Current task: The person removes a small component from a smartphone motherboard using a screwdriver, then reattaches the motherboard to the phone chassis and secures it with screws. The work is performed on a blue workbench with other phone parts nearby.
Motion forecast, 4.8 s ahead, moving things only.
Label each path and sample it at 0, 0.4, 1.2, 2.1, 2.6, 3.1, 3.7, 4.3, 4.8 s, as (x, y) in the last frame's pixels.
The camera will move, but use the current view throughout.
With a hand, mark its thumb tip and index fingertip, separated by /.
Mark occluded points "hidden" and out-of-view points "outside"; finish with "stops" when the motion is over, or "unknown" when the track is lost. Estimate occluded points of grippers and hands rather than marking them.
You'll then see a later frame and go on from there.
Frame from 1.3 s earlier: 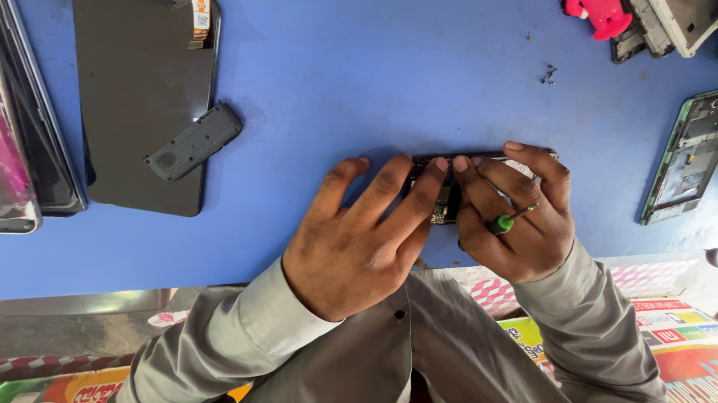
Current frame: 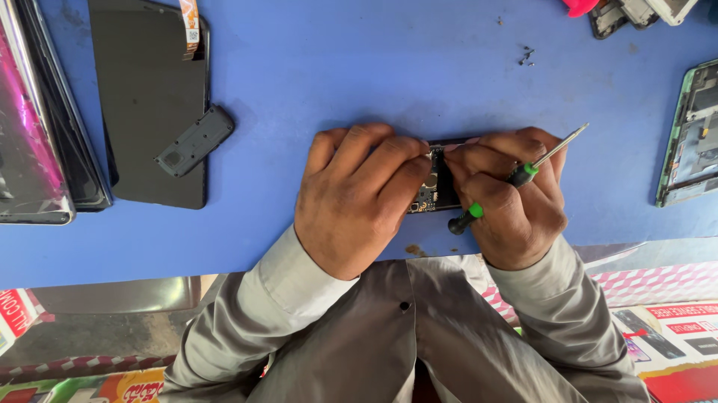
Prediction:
green and black screwdriver: (516, 179) (515, 165) (695, 206) (699, 196) (669, 181) (615, 180) (619, 178) (540, 164) (554, 164)
opened smartphone chassis with motherboard: (462, 174) (465, 173) (500, 182) (497, 182) (498, 182) (495, 187) (499, 185) (483, 184) (478, 177)
left hand: (415, 179)/(424, 159) (431, 177)/(434, 163) (464, 180)/(456, 166) (458, 164)/(461, 159) (467, 157)/(463, 146) (457, 166)/(454, 158) (451, 166)/(456, 156) (453, 166)/(461, 162) (438, 169)/(440, 158)
right hand: (456, 157)/(476, 188) (456, 155)/(478, 179) (644, 165)/(678, 177) (641, 171)/(673, 171) (603, 163)/(636, 161) (539, 156)/(572, 167) (543, 153)/(574, 162) (463, 168)/(505, 178) (464, 165)/(517, 178)

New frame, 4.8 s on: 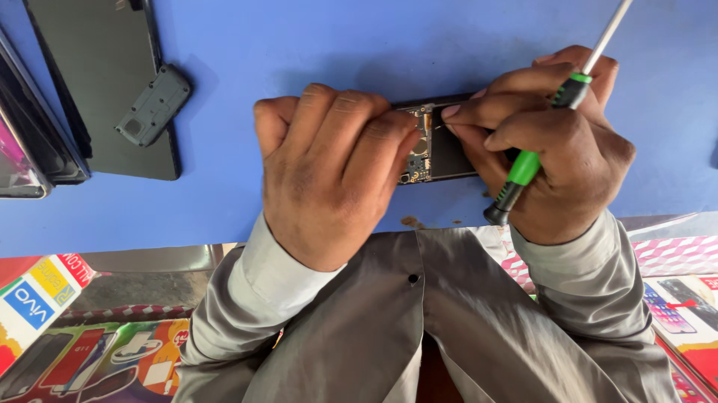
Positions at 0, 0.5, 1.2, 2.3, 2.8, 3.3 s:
green and black screwdriver: (555, 118) (561, 119) (542, 109) (536, 101) (549, 110) (548, 113)
opened smartphone chassis with motherboard: (458, 137) (453, 134) (453, 138) (439, 133) (445, 137) (453, 139)
left hand: (410, 129)/(408, 115) (428, 122)/(428, 120) (425, 138)/(428, 131) (420, 152)/(394, 107) (402, 186)/(396, 111) (398, 187)/(395, 124)
right hand: (448, 122)/(505, 137) (449, 118)/(509, 134) (448, 126)/(504, 127) (434, 106)/(474, 131) (437, 117)/(485, 140) (439, 118)/(486, 133)

